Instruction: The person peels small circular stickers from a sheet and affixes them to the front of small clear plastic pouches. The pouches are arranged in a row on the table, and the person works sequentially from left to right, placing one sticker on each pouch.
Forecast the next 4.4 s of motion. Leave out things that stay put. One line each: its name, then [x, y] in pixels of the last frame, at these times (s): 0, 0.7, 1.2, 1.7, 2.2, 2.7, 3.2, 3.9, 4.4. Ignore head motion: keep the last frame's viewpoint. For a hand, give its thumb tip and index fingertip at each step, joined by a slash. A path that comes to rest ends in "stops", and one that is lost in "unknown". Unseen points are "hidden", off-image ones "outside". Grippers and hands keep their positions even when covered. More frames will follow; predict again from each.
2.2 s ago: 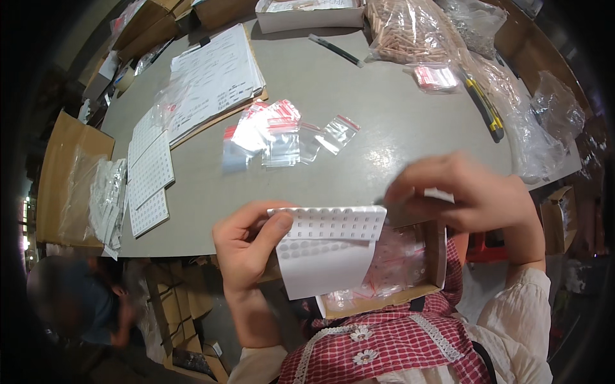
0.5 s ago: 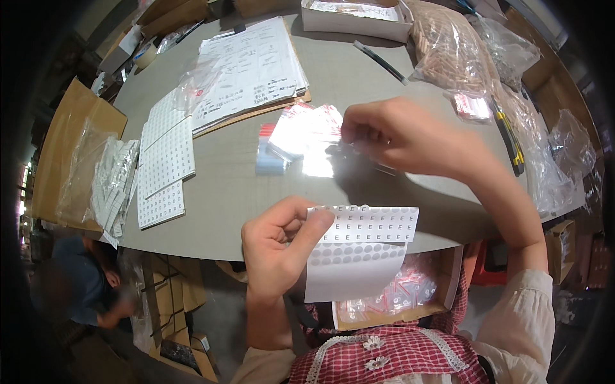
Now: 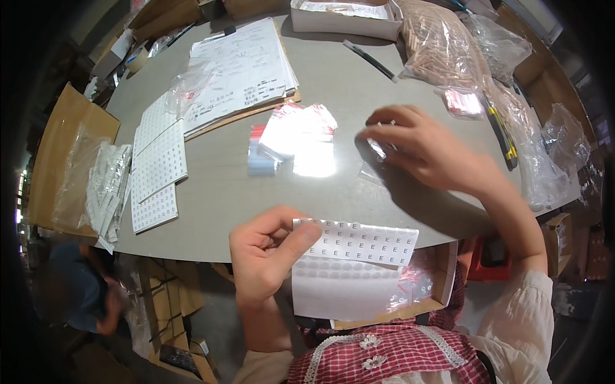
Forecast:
white sheet of round E stickers: [352, 266] [346, 272] [344, 269] [337, 281] [351, 266] [361, 251] [360, 245] [364, 242] [357, 247]
small clear zip pouch: [375, 171] [436, 249] hidden hidden hidden hidden hidden hidden hidden
left hand: [311, 231]/[313, 227] [298, 223]/[296, 226] [287, 235]/[286, 235] [282, 237]/[283, 238] [309, 226]/[309, 226] [315, 215]/[317, 213] [315, 214]/[317, 212] [314, 212]/[325, 202] [318, 209]/[317, 212]
right hand: [393, 159]/[371, 137] [452, 239]/[429, 233] [418, 160]/[408, 147] [380, 137]/[354, 136] [375, 222]/[339, 150] [370, 213]/[366, 193] [394, 153]/[391, 146] [358, 156]/[350, 144] [357, 205]/[354, 184]

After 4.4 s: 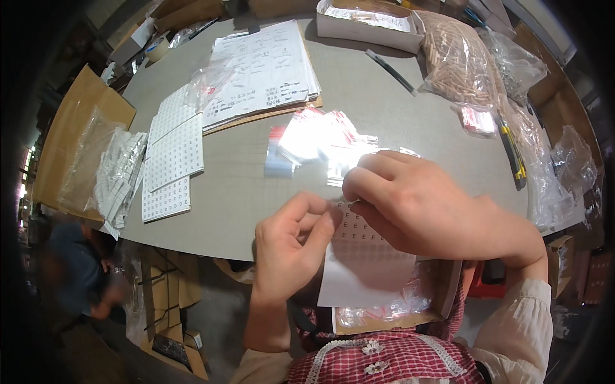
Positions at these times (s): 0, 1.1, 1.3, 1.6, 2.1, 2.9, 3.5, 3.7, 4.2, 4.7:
white sheet of round E stickers: [368, 254] [370, 252] [370, 252] [367, 254] [369, 261] [367, 289] [369, 308] stops
small clear zip pouch: [407, 155] [407, 155] [407, 155] [407, 155] [407, 155] [423, 210] [413, 237] [413, 241] stops
small clear zip pouch: hidden hidden hidden hidden [384, 154] [405, 169] [424, 184] stops
left hand: [332, 214]/[331, 217] [335, 217]/[331, 220] [335, 216]/[333, 218] [331, 218]/[330, 218] [336, 225]/[335, 223] [353, 256]/[350, 252] [364, 288]/[359, 285] [363, 289]/[358, 286] [363, 281]/[361, 282] [364, 283]/[361, 281]
right hand: [371, 214]/[371, 194] [385, 146]/[389, 135] [354, 163]/[348, 147] [349, 159]/[355, 141] [386, 152]/[379, 144] [415, 197]/[396, 186] [435, 268]/[417, 251] [433, 267]/[417, 249] [429, 272]/[419, 261] [431, 254]/[422, 239]

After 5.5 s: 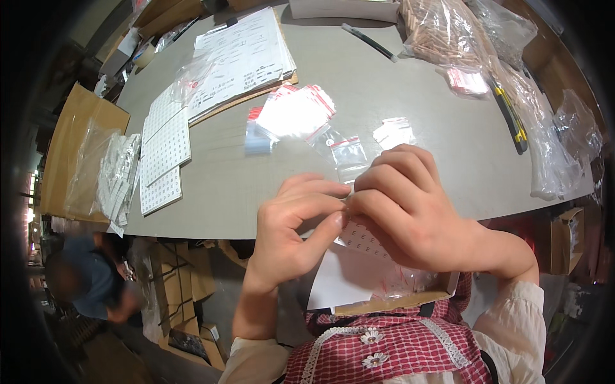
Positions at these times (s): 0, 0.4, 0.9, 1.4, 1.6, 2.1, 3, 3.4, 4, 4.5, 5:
white sheet of round E stickers: [354, 259] [353, 257] [345, 285] [298, 307] [314, 291] [349, 221] [357, 213] [357, 237] [363, 230] [359, 239] [357, 230]
fanned stack of clear red-strip pouches: [289, 115] [289, 115] [289, 115] [289, 115] [289, 115] [289, 115] [289, 115] [277, 126] [290, 124] stops
small clear zip pouch: [325, 140] [325, 140] [354, 159] [405, 240] hidden hidden hidden hidden hidden hidden hidden
left hand: [336, 217]/[342, 211] [337, 217]/[340, 212] [304, 248]/[319, 244] [241, 229]/[263, 232] [245, 216]/[270, 217] [321, 190]/[309, 174] [316, 186]/[318, 180] [327, 207]/[325, 201] [328, 197]/[329, 187] [330, 197]/[330, 192] [321, 189]/[321, 188]
right hand: [374, 221]/[364, 202] [358, 154]/[352, 140] [401, 167]/[367, 161] [421, 230]/[402, 231] [448, 241]/[420, 251] [372, 197]/[361, 158] [364, 120]/[353, 110] [337, 191]/[288, 132] [440, 179]/[419, 131] [411, 200]/[395, 176] [422, 191]/[416, 182]

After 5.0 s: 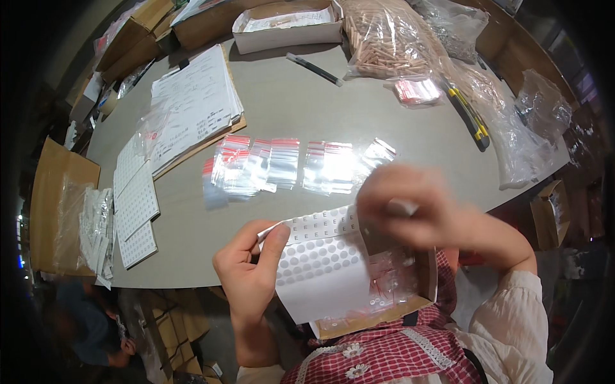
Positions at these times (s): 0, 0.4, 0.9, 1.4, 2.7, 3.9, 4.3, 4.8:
white sheet of round E stickers: [322, 262] [320, 257] [316, 255] [318, 259] [320, 259] [318, 268] [320, 275] [320, 267]
small clear zip pouch: [377, 156] [379, 151] [371, 161] [364, 171] hidden hidden hidden hidden
left hand: [281, 229]/[282, 227] [278, 229]/[278, 226] [277, 230]/[277, 226] [276, 229]/[277, 226] [273, 231]/[273, 229] [279, 242]/[276, 233] [289, 242]/[288, 236] [286, 236]/[286, 233]
right hand: [379, 216]/[371, 208] [390, 151]/[393, 142] [353, 158]/[355, 144] [370, 157]/[374, 148] [406, 190]/[400, 175] [390, 231]/[379, 211] [348, 245]/[337, 231] [362, 177]/[366, 163]

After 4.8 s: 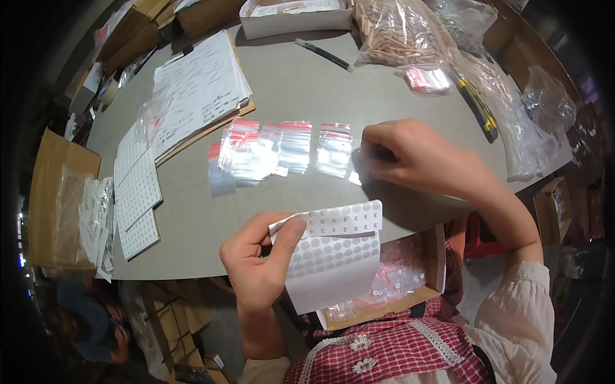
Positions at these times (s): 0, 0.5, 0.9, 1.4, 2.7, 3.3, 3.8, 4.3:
white sheet of round E stickers: [332, 255] [331, 254] [332, 273] [333, 270] [336, 257] stops
small clear zip pouch: [365, 165] [377, 177] [386, 188] hidden hidden hidden hidden hidden
small clear zip pouch: [333, 150] [331, 146] [345, 157] [340, 154] [350, 165] stops
small clear zip pouch: hidden hidden hidden hidden [387, 147] [389, 126] [386, 123] [384, 112]
left hand: [297, 223]/[297, 220] [295, 223]/[294, 218] [301, 244]/[299, 239] [299, 241]/[297, 236] [298, 226]/[298, 218] [297, 221]/[297, 223] stops
right hand: [374, 163]/[378, 150] [337, 147]/[339, 134] [396, 177]/[390, 152] [385, 170]/[357, 149] [396, 137]/[370, 109] [342, 232]/[331, 219] [390, 122]/[391, 117] [354, 161]/[352, 140]

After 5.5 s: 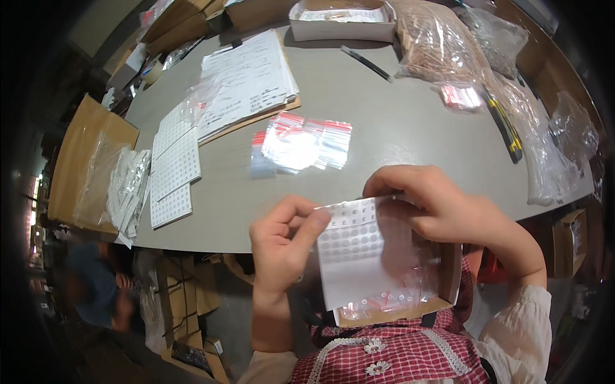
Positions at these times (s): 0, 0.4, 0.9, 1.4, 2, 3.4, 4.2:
white sheet of round E stickers: [360, 252] [368, 248] [364, 235] [367, 236] [364, 252] [367, 264] [370, 260]
small clear zip pouch: [336, 144] [336, 144] [337, 145] [371, 146] [428, 169] hidden hidden
small clear zip pouch: hidden hidden hidden [345, 151] [399, 167] [399, 167] [402, 174]
left hand: [322, 214]/[323, 213] [324, 212]/[325, 217] [320, 205]/[323, 212] [321, 210]/[323, 211] [318, 210]/[320, 214] [329, 222]/[335, 217] [325, 221]/[331, 221]
right hand: [383, 214]/[373, 195] [364, 212]/[348, 198] [347, 142]/[351, 132] [353, 144]/[368, 133] [426, 147]/[419, 133] [393, 234]/[394, 211] [411, 173]/[409, 163]

